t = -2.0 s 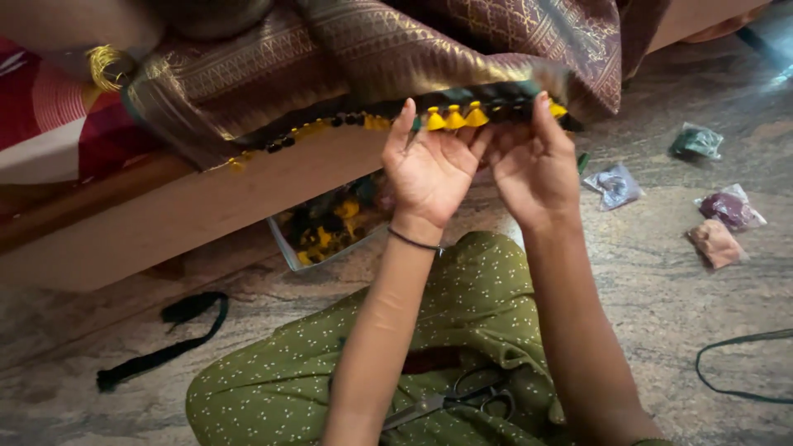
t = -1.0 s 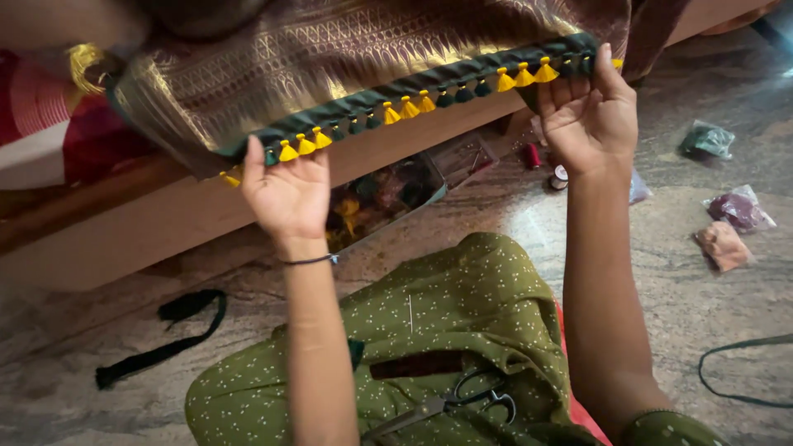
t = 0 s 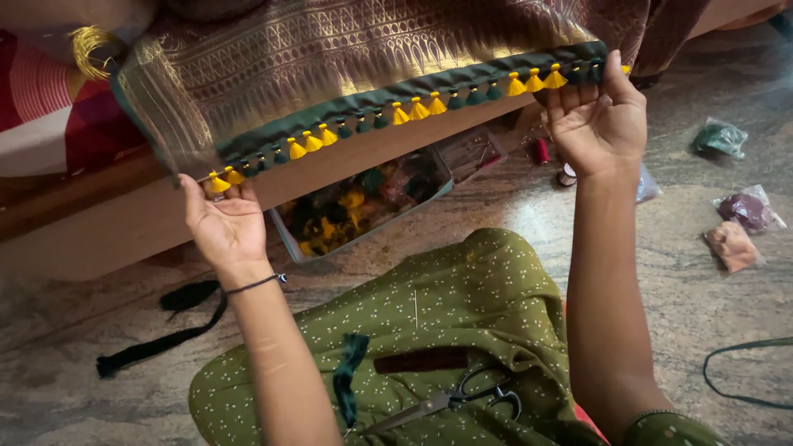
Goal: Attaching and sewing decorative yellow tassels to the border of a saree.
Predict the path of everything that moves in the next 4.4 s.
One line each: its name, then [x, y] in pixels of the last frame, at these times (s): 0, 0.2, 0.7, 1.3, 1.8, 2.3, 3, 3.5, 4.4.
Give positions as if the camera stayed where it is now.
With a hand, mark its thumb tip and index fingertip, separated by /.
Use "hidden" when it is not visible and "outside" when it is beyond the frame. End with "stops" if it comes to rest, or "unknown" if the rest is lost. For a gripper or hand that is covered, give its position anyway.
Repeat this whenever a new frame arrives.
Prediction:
maroon and gold saree with tassels: [378, 50] [376, 53] [390, 56] [388, 50] [388, 47] [390, 29] [429, 11] [426, 16] [425, 34]
left hand: [180, 178]/[193, 166] [197, 179]/[198, 175] [197, 185]/[191, 181] [226, 168]/[198, 155] [232, 171]/[199, 153] [229, 169]/[189, 152] [249, 160]/[254, 153] [246, 151]/[257, 143] [349, 120]/[359, 118]
right hand: [621, 54]/[596, 53] [619, 57]/[594, 57] [606, 64]/[585, 63] [603, 69]/[580, 65] [595, 74]/[571, 70] [585, 67]/[565, 66] [581, 73]/[565, 70] [601, 63]/[575, 63] [583, 81]/[570, 82]

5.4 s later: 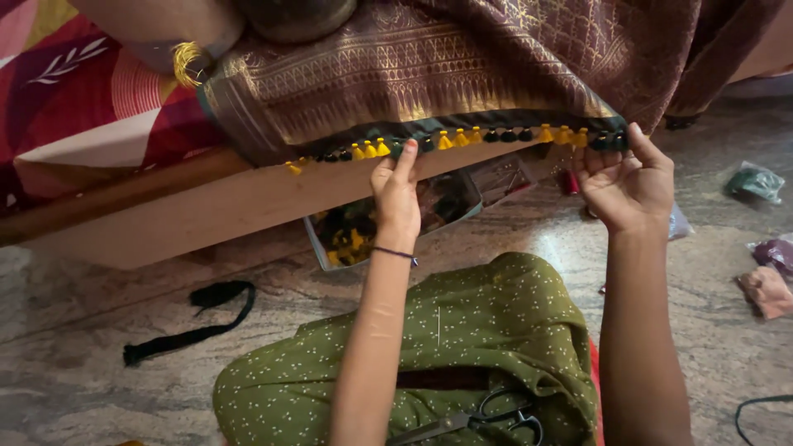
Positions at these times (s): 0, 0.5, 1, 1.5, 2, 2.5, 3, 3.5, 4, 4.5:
maroon and gold saree with tassels: [477, 68] [483, 57] [495, 50] [514, 52] [517, 58] [523, 57] [516, 68] [517, 84] [523, 99] [524, 101]
left hand: [408, 148]/[412, 162] [381, 144]/[437, 119] [442, 145]/[453, 143] [515, 132]/[557, 140] [398, 126]/[440, 113] [564, 162]/[599, 165] [484, 154]/[497, 158] [390, 165]/[421, 148] [476, 190]/[478, 192] [487, 215]/[489, 202]
right hand: [637, 127]/[620, 124] [685, 118]/[642, 114] [698, 126]/[656, 116] [624, 138]/[593, 130] [707, 152]/[661, 132] [613, 146]/[589, 142] [656, 170]/[640, 153] [710, 165]/[697, 147] [731, 172]/[717, 155] [727, 177]/[711, 157]

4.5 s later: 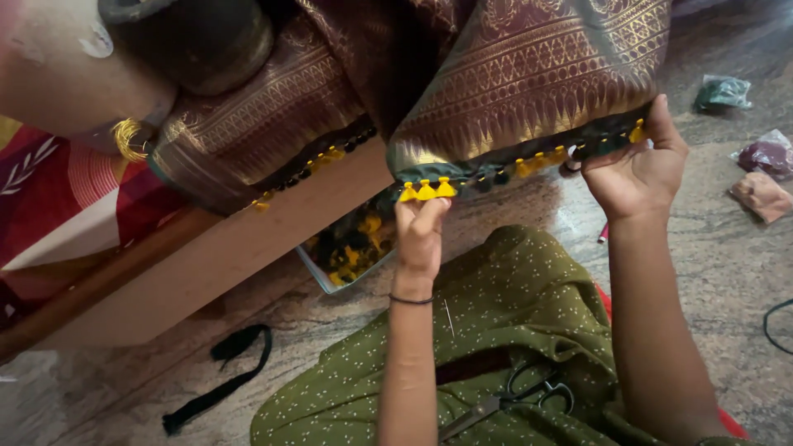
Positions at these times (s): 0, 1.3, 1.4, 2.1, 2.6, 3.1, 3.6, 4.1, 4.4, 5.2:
maroon and gold saree with tassels: [446, 84] [435, 80] [435, 77] [403, 60] [403, 58] [414, 68] [409, 70] [424, 62] [415, 69] [419, 29]
left hand: [445, 202]/[443, 190] [305, 172]/[315, 169] [289, 171]/[301, 169] [488, 141]/[546, 133] [419, 88]/[458, 64] [472, 126]/[470, 98] [567, 137]/[557, 119] [572, 125]/[579, 110] [612, 139]/[604, 134] [622, 146]/[612, 133]
right hand: [665, 97]/[643, 82] [679, 101]/[602, 79] [678, 101]/[613, 83] [555, 103]/[538, 104] [660, 86]/[604, 74] [616, 104]/[598, 99] [652, 102]/[639, 100] [677, 99]/[665, 102] [686, 103]/[675, 100] [693, 112]/[665, 111]

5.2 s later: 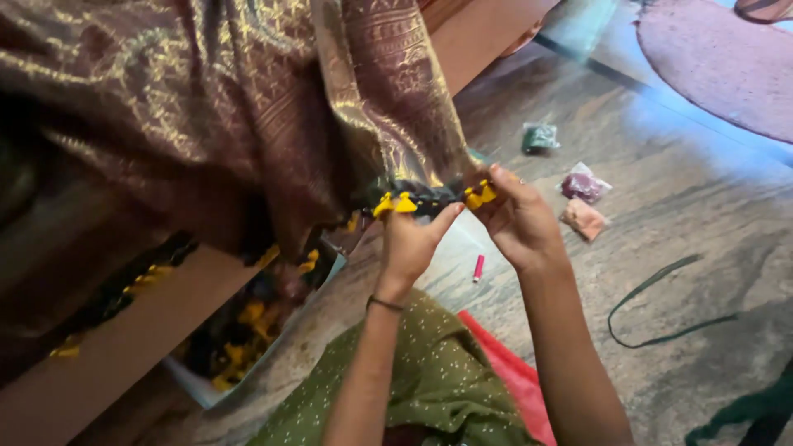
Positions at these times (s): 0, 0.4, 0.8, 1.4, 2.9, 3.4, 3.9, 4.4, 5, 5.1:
maroon and gold saree with tassels: [254, 130] [250, 135] [254, 117] [229, 132] [291, 151] hidden hidden hidden hidden hidden
left hand: [457, 205]/[448, 195] [451, 206]/[444, 192] [344, 204]/[357, 190] [371, 217]/[390, 200] [463, 243]/[446, 219] [275, 354]/[271, 336] outside outside outside outside
right hand: [500, 170]/[483, 171] [506, 175]/[492, 178] [533, 152]/[525, 151] [464, 184]/[423, 205] [334, 154]/[292, 107] unknown

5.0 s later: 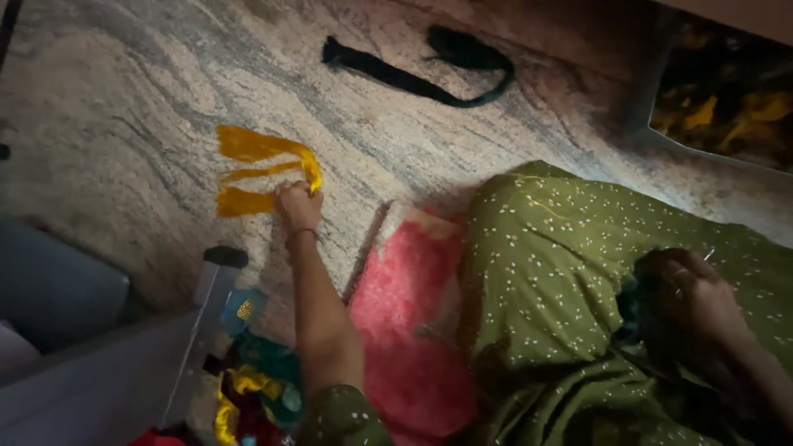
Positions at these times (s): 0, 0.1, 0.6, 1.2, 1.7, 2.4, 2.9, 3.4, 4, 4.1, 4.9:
bundle of yellow thread: [273, 167] [276, 169] [271, 146] [589, 217] outside outside outside hidden hidden hidden outside
left hand: [310, 189]/[304, 187] [319, 189]/[311, 189] [318, 166]/[300, 159] [525, 66]/[517, 46] outside outside outside outside outside outside outside
right hand: [662, 288]/[659, 267] [664, 288]/[660, 267] [669, 295]/[673, 261] [682, 215]/[675, 193] outside outside outside outside outside outside outside

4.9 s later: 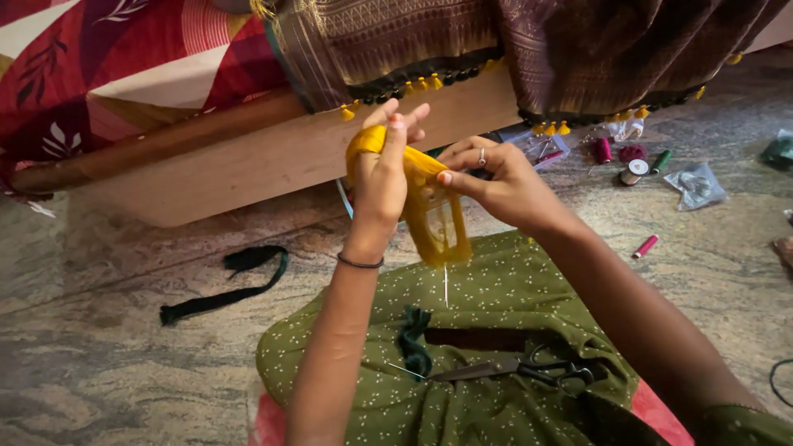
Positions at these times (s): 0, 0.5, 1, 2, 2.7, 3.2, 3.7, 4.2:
bundle of yellow thread: [416, 176] [414, 171] [416, 174] [397, 151] [323, 190] [403, 194] [385, 190] [409, 204]
left hand: [394, 118]/[402, 101] [395, 117]/[398, 99] [397, 119]/[405, 109] [445, 128]/[444, 95] [324, 145]/[347, 149] [434, 156]/[441, 165] [402, 149]/[417, 163] [433, 166]/[441, 177]
right hand: [443, 182]/[434, 174] [439, 180]/[432, 177] [439, 175]/[425, 164] [475, 199]/[465, 184] [533, 255]/[528, 253] [456, 219]/[440, 208] [470, 230]/[461, 235] [472, 219]/[458, 202]

